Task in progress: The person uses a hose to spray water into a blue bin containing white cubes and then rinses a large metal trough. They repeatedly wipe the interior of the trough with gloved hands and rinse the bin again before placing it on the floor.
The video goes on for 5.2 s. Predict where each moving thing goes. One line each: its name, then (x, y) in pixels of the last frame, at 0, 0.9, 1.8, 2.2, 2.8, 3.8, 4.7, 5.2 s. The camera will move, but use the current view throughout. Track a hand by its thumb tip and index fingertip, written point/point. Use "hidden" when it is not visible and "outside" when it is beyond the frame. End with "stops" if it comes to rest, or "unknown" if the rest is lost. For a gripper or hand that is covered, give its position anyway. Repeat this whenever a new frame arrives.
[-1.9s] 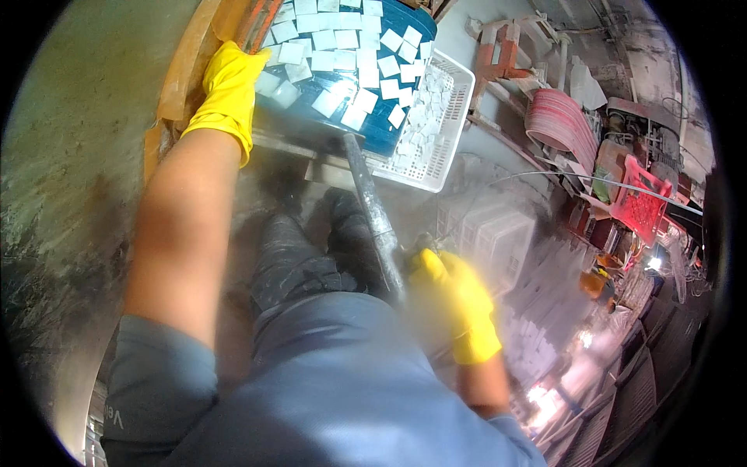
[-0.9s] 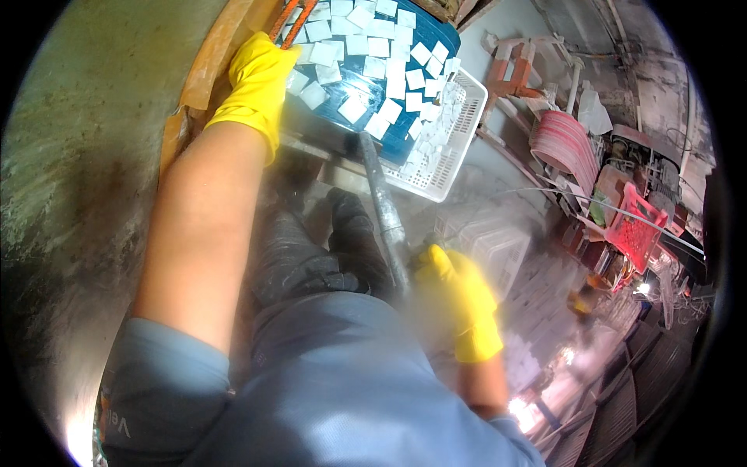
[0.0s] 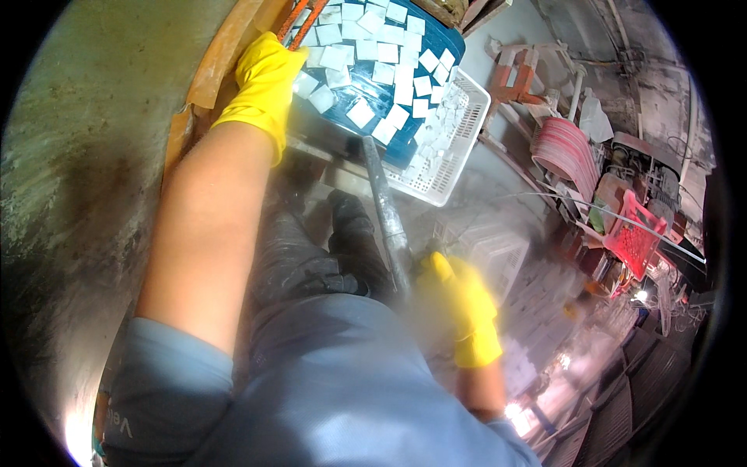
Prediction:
long grey metal tool: (388, 217) (392, 211) (420, 217) (437, 177) (464, 118) hidden hidden hidden
batch of small white square tiles: (371, 65) (371, 65) (371, 65) (371, 65) (371, 65) (371, 65) (371, 65) (348, 47)
left hand: (303, 49)/(273, 43) (298, 51)/(269, 43) (305, 15)/(281, 1) (304, 13)/(276, 3) (284, 23)/(258, 12) (297, 21)/(268, 5) (300, 13)/outside (340, 82)/(311, 53)
right hand: (436, 259)/(429, 266) (427, 260)/(424, 263) (437, 237)/(424, 253) (453, 188)/(441, 206) (486, 124)/(471, 135) unknown

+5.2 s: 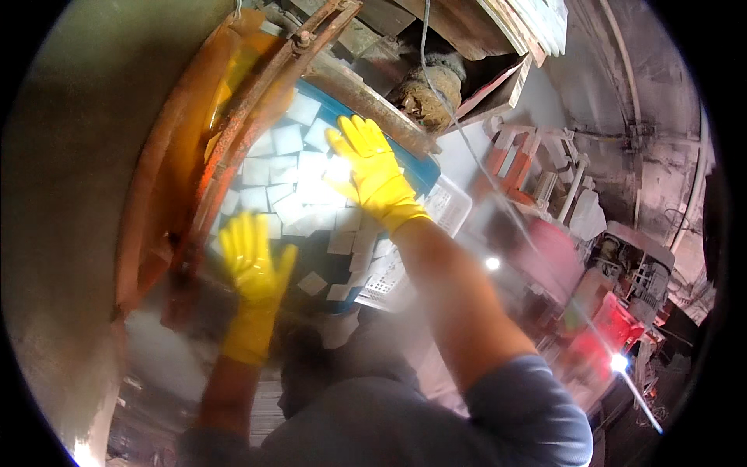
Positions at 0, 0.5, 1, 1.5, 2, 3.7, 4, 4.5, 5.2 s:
yellow plastic board: hidden hidden hidden hidden hidden (420, 265) (402, 256) (431, 276) (467, 312)
batch of small white square tiles: (306, 187) (300, 193) (312, 201) (312, 207) (338, 222) hidden (411, 254) stops
left hand: (287, 244)/(257, 215) (252, 211)/(212, 199) (259, 210)/(223, 201) (259, 209)/(222, 202) (290, 221)/(254, 213) (372, 248)/(356, 246) (364, 261)/(346, 261) (381, 277)/(369, 277) (385, 299)/(370, 296)
right hand: (329, 175)/(331, 134) (327, 172)/(329, 132) (326, 174)/(319, 128) (319, 174)/(307, 126) (315, 169)/(305, 128) (433, 212)/(431, 184) (423, 198)/(420, 179) (448, 203)/(444, 197) (487, 232)/(484, 222)

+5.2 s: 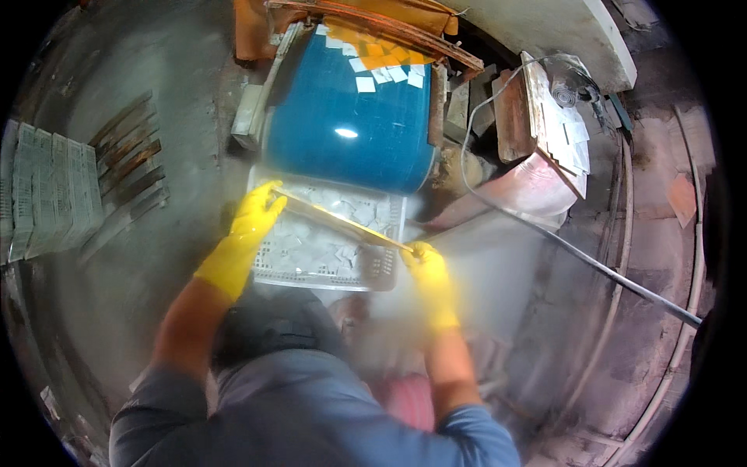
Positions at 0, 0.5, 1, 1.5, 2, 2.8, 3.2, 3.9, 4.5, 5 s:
white perforated plastic crate: (327, 231) (327, 231) (327, 231) (327, 231) (327, 231) (327, 231) (327, 231) (316, 226) (252, 236) (83, 185)
yellow plastic board: (343, 219) (304, 230) (333, 209) (438, 282) (437, 431) (400, 436) (400, 436) hidden hidden hidden
batch of small white square tiles: (321, 237) (321, 237) (321, 237) (321, 237) (321, 237) (321, 237) (321, 237) (317, 219) (236, 238) (81, 196)
left hand: (277, 203)/(274, 188) (274, 218)/(263, 204) (329, 257)/(323, 222) (242, 258)/(236, 229) (217, 259)/(212, 235) (213, 294)/(206, 279) (245, 259)/(240, 257) (240, 269)/(235, 265) (204, 259)/(199, 256) (86, 247)/(87, 250)
right hand: (400, 254)/(403, 249) (356, 248)/(358, 243) (394, 250)/(391, 245) (439, 331)/(437, 328) (391, 434)/(403, 429) (345, 386)/(351, 385) (395, 272)/(402, 272) (399, 239)/(400, 241) (367, 242)/(368, 251) (213, 155)/(217, 172)

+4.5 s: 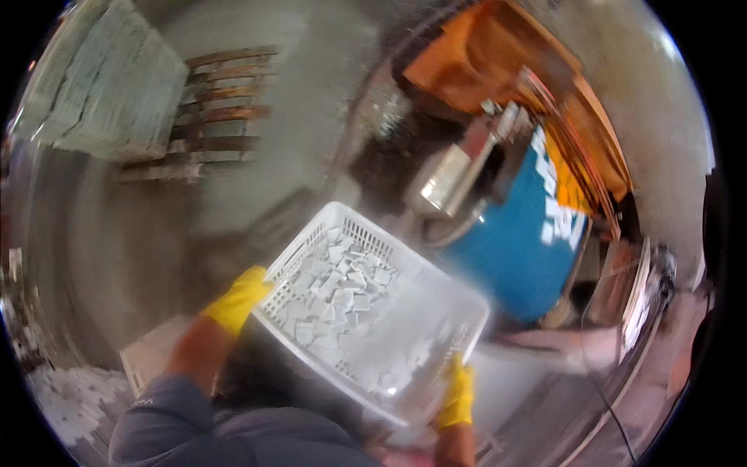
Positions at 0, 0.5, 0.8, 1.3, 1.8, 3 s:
white perforated plastic crate: (371, 313) (189, 142) outside hidden hidden hidden
batch of small white square tiles: (348, 304) (188, 169) outside hidden hidden hidden
left hand: (274, 283)/(266, 273) (131, 194)/(130, 194) outside/(124, 4) unknown
right hand: (458, 352)/(452, 358) (422, 233)/(412, 254) outside unknown

